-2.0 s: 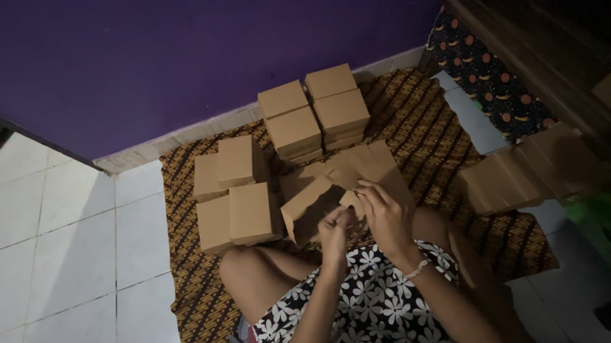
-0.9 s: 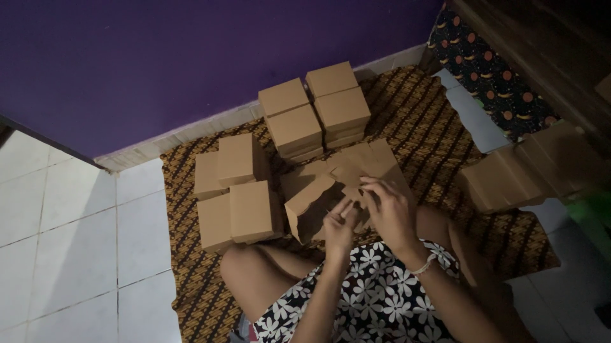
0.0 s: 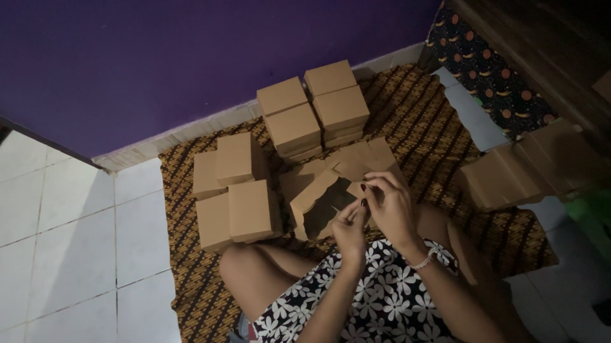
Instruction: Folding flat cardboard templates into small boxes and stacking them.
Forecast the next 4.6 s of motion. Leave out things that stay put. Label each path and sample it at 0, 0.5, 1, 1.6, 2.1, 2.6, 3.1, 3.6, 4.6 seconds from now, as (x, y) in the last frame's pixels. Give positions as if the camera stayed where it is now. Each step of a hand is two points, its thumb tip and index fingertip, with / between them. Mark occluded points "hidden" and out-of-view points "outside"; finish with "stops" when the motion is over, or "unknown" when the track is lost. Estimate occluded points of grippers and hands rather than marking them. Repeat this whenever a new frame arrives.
small brown cardboard box: (338, 195) (336, 197) (336, 197) (334, 194) (334, 194) (336, 189) (334, 184) (339, 183) (331, 189)
left hand: (363, 207)/(363, 202) (357, 204)/(358, 196) (359, 205)/(355, 197) (355, 204)/(346, 194) (352, 204)/(344, 193) (350, 202)/(343, 195) (343, 194)/(347, 192) (342, 187)/(348, 198) (280, 186)/(277, 168)
right hand: (365, 187)/(365, 187) (360, 185)/(364, 186) (360, 185)/(365, 189) (358, 185)/(359, 187) (357, 187)/(361, 192) (354, 191)/(358, 197) (355, 210)/(347, 202) (364, 207)/(377, 172) (367, 203)/(365, 163)

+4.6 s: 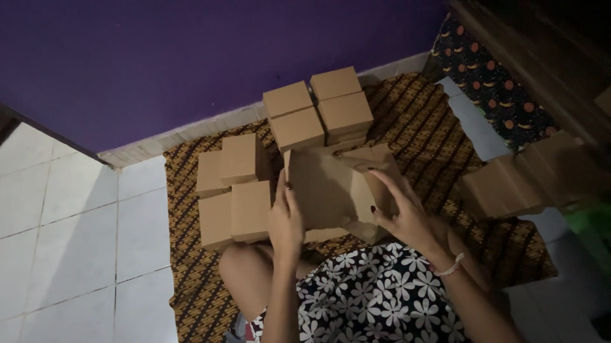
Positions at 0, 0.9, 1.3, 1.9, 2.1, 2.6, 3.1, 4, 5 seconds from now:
small brown cardboard box: (336, 192) (353, 188) (351, 185) (355, 187) (353, 189) (346, 187) (350, 187) (355, 191) (357, 196)
left hand: (285, 187)/(283, 170) (354, 222)/(313, 170) (358, 210)/(321, 175) (362, 219)/(325, 183) (359, 216)/(327, 185) (335, 211)/(320, 186) (325, 206)/(320, 179) (348, 230)/(347, 216) (349, 234)/(336, 209)
right hand: (371, 207)/(370, 167) (363, 190)/(369, 155) (361, 183)/(360, 156) (396, 176)/(375, 158) (396, 179)/(369, 162) (350, 222)/(345, 199) (344, 225)/(343, 212) (359, 221)/(359, 202) (349, 251)/(348, 197)

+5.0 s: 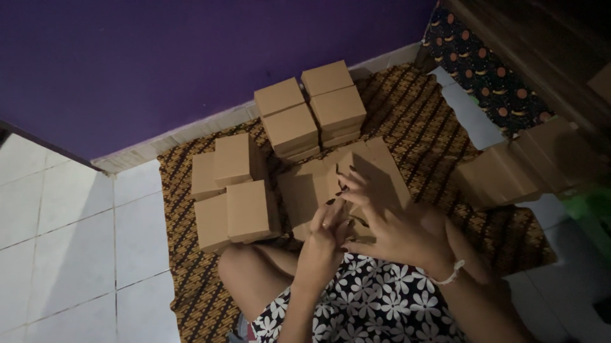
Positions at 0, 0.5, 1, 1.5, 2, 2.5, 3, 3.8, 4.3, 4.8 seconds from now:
small brown cardboard box: (351, 191) (353, 198) (327, 207) (177, 214) (199, 214) (206, 215) stops
left hand: (345, 229)/(331, 204) (320, 221)/(299, 192) (329, 221)/(308, 206) (176, 220)/(139, 230) (182, 220)/(184, 221) (190, 221)/(191, 218) (249, 225)/(227, 195) (254, 194)/(238, 167) (252, 167)/(224, 150) (258, 165)/(232, 150)
right hand: (346, 246)/(342, 192) (356, 232)/(373, 178) (349, 240)/(370, 200) (401, 253)/(402, 235) (404, 264)/(404, 247) (401, 261)/(400, 245) (400, 263)/(399, 246) (402, 263)/(401, 246) (406, 262)/(403, 242) (403, 257)/(399, 242)

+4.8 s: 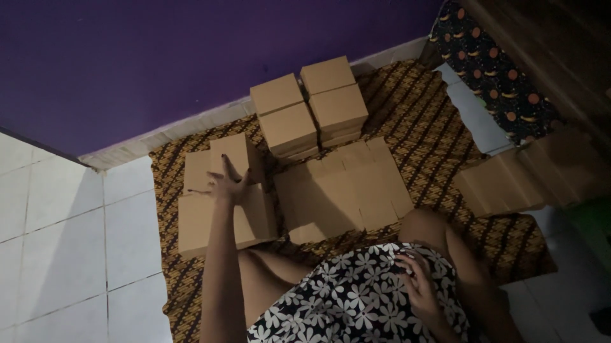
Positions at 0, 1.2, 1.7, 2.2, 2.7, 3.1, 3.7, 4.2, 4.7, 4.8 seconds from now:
brown cardboard box template: (343, 191) (343, 191) (340, 194) (340, 196) (338, 194) (337, 192) (340, 223) (340, 252) (349, 285) (349, 285)
left hand: (250, 172)/(223, 156) (305, 290)/(303, 272) (306, 291)/(303, 274) (307, 293)/(304, 275) (309, 294)/(304, 274) (305, 293)/(304, 275) (355, 265)/(305, 203) (321, 252)/(321, 228) (322, 281)/(347, 268) (321, 280)/(344, 268)
right hand: (401, 272)/(397, 256) (388, 202)/(403, 196) (393, 193)/(404, 192) (391, 193)/(402, 203) (396, 193)/(398, 193) (392, 200)/(392, 190) (388, 266)/(376, 235) (394, 295)/(366, 259) (383, 227)/(368, 211) (384, 226)/(374, 215)

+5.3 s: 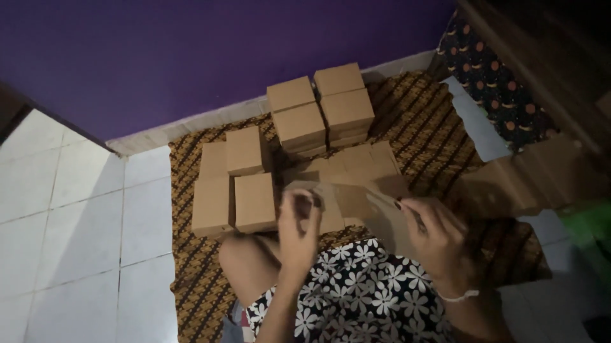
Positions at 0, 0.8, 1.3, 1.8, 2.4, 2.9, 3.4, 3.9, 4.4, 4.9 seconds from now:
brown cardboard box template: (353, 208) (367, 193) (350, 199) (346, 200) (342, 199) (341, 200) (337, 193) (335, 195) (335, 187) (338, 183)
left hand: (318, 203)/(316, 197) (358, 204)/(355, 189) (357, 212)/(355, 196) (353, 215)/(352, 198) (350, 217)/(349, 200) (352, 221)/(352, 197) (341, 214)/(342, 199) (346, 219)/(344, 195) (335, 208)/(327, 193) (344, 210)/(351, 206)
right hand: (400, 202)/(401, 202) (406, 199)/(413, 188) (381, 200)/(387, 191) (375, 202)/(380, 192) (371, 207)/(376, 194) (365, 210)/(369, 202) (354, 212)/(355, 201) (351, 212)/(355, 205) (347, 228)/(336, 211) (373, 205)/(383, 179)

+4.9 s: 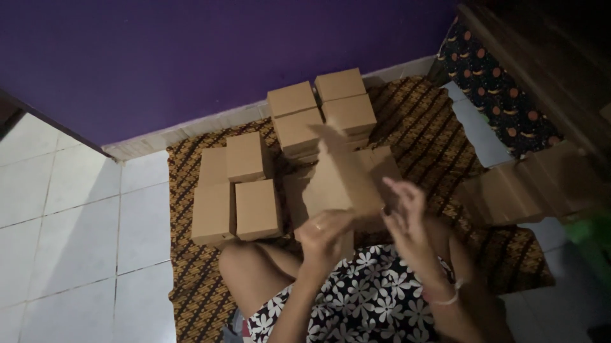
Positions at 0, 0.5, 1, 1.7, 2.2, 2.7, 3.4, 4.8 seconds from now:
brown cardboard box template: (346, 189) (360, 178) (350, 202) (378, 226) (382, 229) (356, 216) (346, 183) (343, 194)
left hand: (351, 216)/(359, 213) (378, 255)/(378, 236) (340, 218)/(343, 230) (366, 246)/(363, 264) (373, 257)/(375, 271) (374, 240)/(379, 252) (378, 196)/(385, 206) (382, 203)/(382, 198)
right hand: (381, 212)/(392, 186) (381, 212)/(436, 160) (348, 241)/(374, 225) (386, 228)/(389, 223) (400, 231)/(405, 231) (383, 221)/(385, 222) (386, 181)/(389, 184) (386, 184)/(389, 186)

